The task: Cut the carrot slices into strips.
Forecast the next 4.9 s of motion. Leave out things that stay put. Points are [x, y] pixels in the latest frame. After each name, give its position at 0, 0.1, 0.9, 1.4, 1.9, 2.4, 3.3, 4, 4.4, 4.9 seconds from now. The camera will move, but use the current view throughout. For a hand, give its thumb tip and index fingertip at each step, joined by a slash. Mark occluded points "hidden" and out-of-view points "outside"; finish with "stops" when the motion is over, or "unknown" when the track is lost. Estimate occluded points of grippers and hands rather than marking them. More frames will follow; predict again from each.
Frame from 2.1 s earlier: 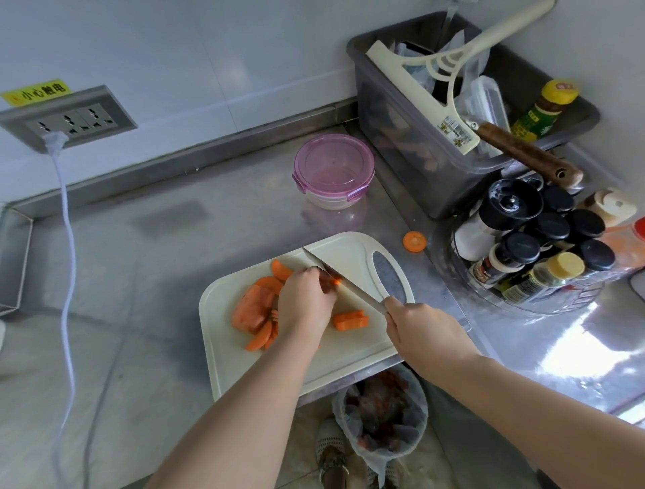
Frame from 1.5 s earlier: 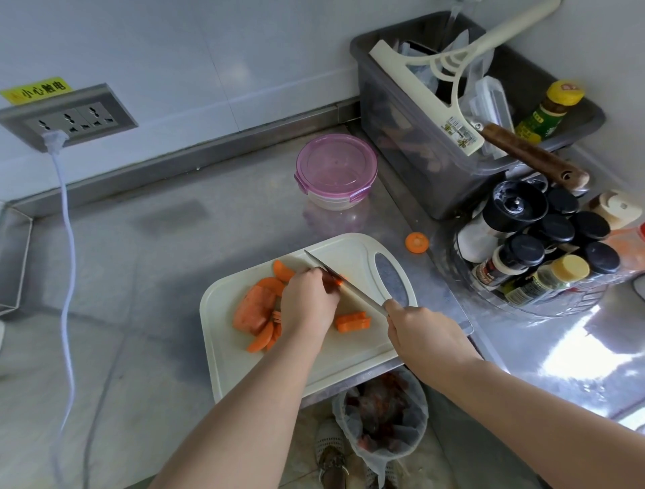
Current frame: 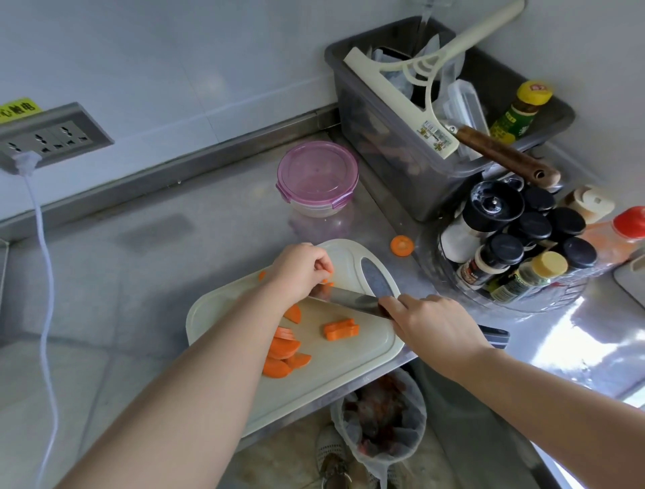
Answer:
cleaver with black handle: [361, 301] [362, 303] [384, 321] [371, 324] [360, 323] [352, 313] [342, 314] [353, 304] [353, 310] [353, 317]
bunch of carrot strips: [341, 329] [341, 329] [339, 319] [335, 317] [325, 310] [321, 302] [319, 304] [320, 303] [321, 307] [322, 308]
left hand: [325, 271]/[329, 270] [319, 262]/[323, 260] [339, 318]/[330, 307] [334, 317]/[325, 306] [322, 310]/[313, 304] [313, 304]/[306, 296] [312, 304]/[304, 305] [320, 299]/[310, 301] [322, 305]/[308, 295] [320, 308]/[310, 304]
right hand: [433, 351]/[411, 326] [435, 359]/[411, 327] [411, 340]/[414, 348] [400, 345]/[398, 345] [380, 343]/[384, 348] [373, 333]/[377, 341] [382, 348]/[373, 340] [383, 323]/[387, 329] [384, 331]/[386, 334] [384, 336]/[385, 338]

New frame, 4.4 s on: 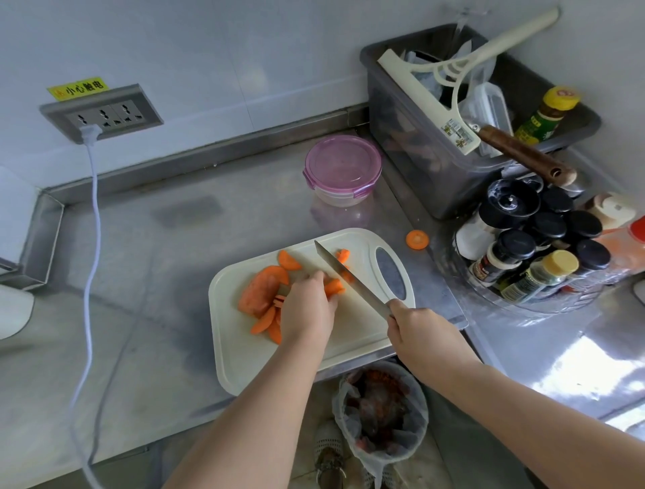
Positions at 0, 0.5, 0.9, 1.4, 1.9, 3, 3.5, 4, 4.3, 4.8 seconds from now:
cleaver with black handle: [364, 291] [363, 297] [358, 301] [356, 305] [364, 291] [349, 306] [357, 295] [380, 272] [380, 282] [364, 282]
bunch of carrot strips: [334, 287] [334, 289] [333, 290] [331, 290] [330, 290] [329, 295] [324, 291] [336, 269] [348, 266] [348, 266]
left hand: [335, 285]/[323, 276] [333, 288]/[324, 284] [328, 289]/[322, 287] [322, 286]/[320, 289] [330, 287]/[325, 285] [320, 288]/[317, 290] [324, 289]/[319, 286] [331, 274]/[326, 266] [309, 263]/[313, 256] [288, 260]/[297, 263]
right hand: [392, 313]/[393, 317] [391, 317]/[391, 321] [388, 325]/[386, 323] [392, 344]/[382, 326] [396, 317]/[391, 315] [383, 341]/[374, 329] [384, 323]/[382, 326] [406, 294]/[415, 305] [408, 304]/[421, 316] [393, 296]/[393, 298]

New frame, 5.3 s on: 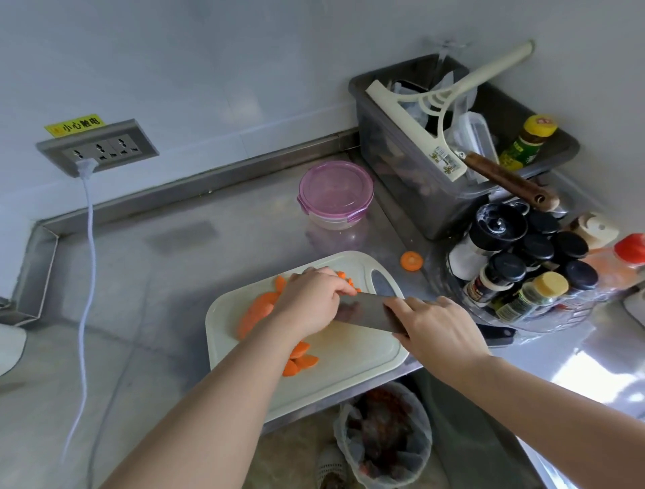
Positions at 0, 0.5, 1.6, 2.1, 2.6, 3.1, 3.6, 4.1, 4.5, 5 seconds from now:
cleaver with black handle: [373, 313] [373, 296] [381, 291] [379, 325] [369, 337] [363, 336] [359, 338] [351, 335] [351, 336] [341, 324]
stacked half-moon carrot slices: [289, 334] [289, 334] [319, 321] [337, 335] [334, 319] [334, 319] [330, 322] stops
half-moon carrot slice: [300, 316] [300, 316] [300, 316] [300, 316] [300, 316] [308, 324] [322, 322] hidden hidden hidden
left hand: [329, 286]/[356, 288] [265, 273]/[282, 262] [311, 329]/[323, 319] [340, 342]/[326, 315] [333, 325]/[319, 292] [300, 326]/[303, 305] [336, 330]/[316, 306] [327, 327]/[315, 309] [319, 316]/[319, 310] [322, 316]/[321, 313]
right hand: [404, 351]/[404, 322] [391, 315]/[389, 295] [390, 311]/[389, 297] [401, 351]/[393, 337] [386, 359]/[380, 345] [380, 361]/[378, 348] [377, 362]/[371, 350] [368, 365]/[364, 354] [369, 361]/[364, 352] [381, 364]/[364, 339]

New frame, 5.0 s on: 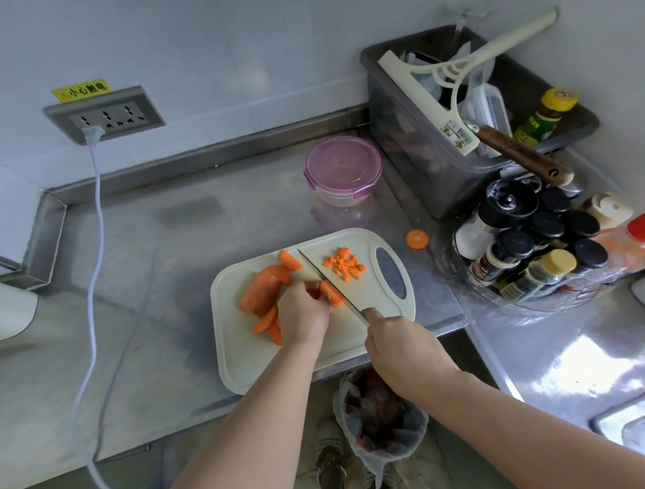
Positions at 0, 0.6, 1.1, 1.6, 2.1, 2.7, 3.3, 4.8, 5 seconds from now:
cleaver with black handle: [344, 297] [342, 298] [343, 299] [350, 299] [340, 299] [341, 300] [342, 301] [361, 298] [360, 298]
left hand: [325, 290]/[324, 286] [326, 289]/[321, 287] [324, 288]/[319, 287] [325, 291]/[325, 289] [323, 292]/[322, 288] [321, 289]/[320, 287] [321, 290]/[320, 287] [306, 285]/[332, 282] [307, 286]/[328, 278]
right hand: [382, 337]/[366, 313] [376, 342]/[366, 322] [379, 343]/[367, 325] [379, 331]/[370, 326] [372, 337]/[365, 327] [374, 344]/[365, 321] [374, 345]/[364, 327] [381, 319]/[386, 336] [382, 320]/[388, 338]

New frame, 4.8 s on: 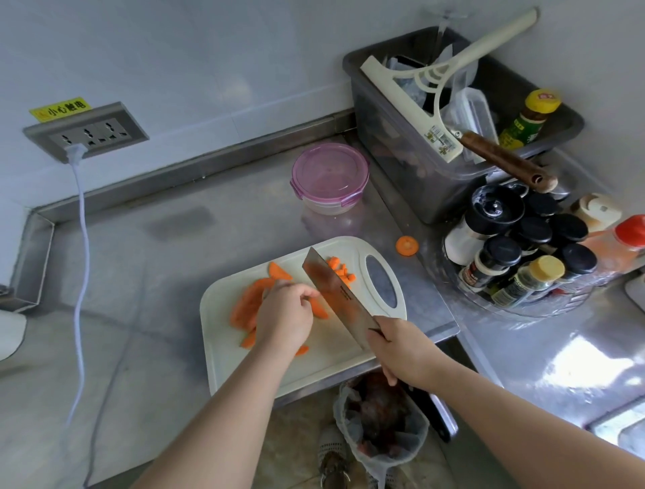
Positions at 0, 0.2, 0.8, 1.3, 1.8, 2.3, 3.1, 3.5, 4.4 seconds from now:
cleaver with black handle: [350, 311] [349, 310] [354, 302] [371, 295] [339, 312] [329, 317] [330, 321] [346, 308] [361, 300]
left hand: [295, 298]/[321, 294] [296, 299]/[318, 290] [314, 289]/[317, 276] [312, 289]/[319, 277] [307, 300]/[311, 296] [310, 303]/[308, 304] [308, 305]/[309, 306] [299, 294]/[298, 288] [293, 279]/[306, 278]
right hand: [371, 331]/[377, 348] [372, 331]/[378, 351] [371, 327]/[375, 339] [387, 322]/[397, 340] [363, 337]/[360, 340] [358, 353]/[350, 333] [361, 357]/[353, 338] [368, 333]/[376, 352] [381, 329]/[391, 345]

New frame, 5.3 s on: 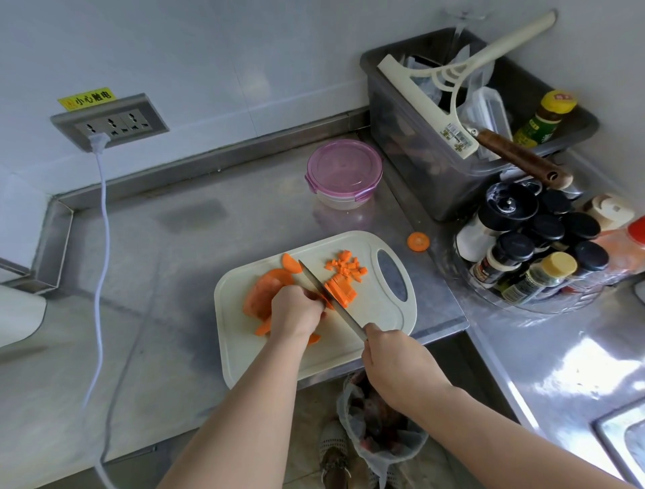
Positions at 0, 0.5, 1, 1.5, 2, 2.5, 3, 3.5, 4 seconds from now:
cleaver with black handle: [343, 313] [341, 312] [342, 314] [351, 306] [361, 298] [378, 292] [391, 289] stops
left hand: [323, 299]/[323, 305] [324, 302]/[320, 305] [319, 301]/[321, 306] [318, 298]/[326, 306] [315, 263]/[338, 264] [320, 268]/[330, 266] [340, 270]/[343, 269] [336, 269]/[334, 262] [321, 299]/[327, 289]
right hand: [369, 343]/[366, 338] [369, 343]/[366, 338] [372, 352]/[366, 336] [372, 328]/[377, 347] [376, 330]/[394, 345] [390, 324]/[401, 331] [405, 321]/[409, 326] [406, 319]/[414, 333] [406, 317]/[415, 335]

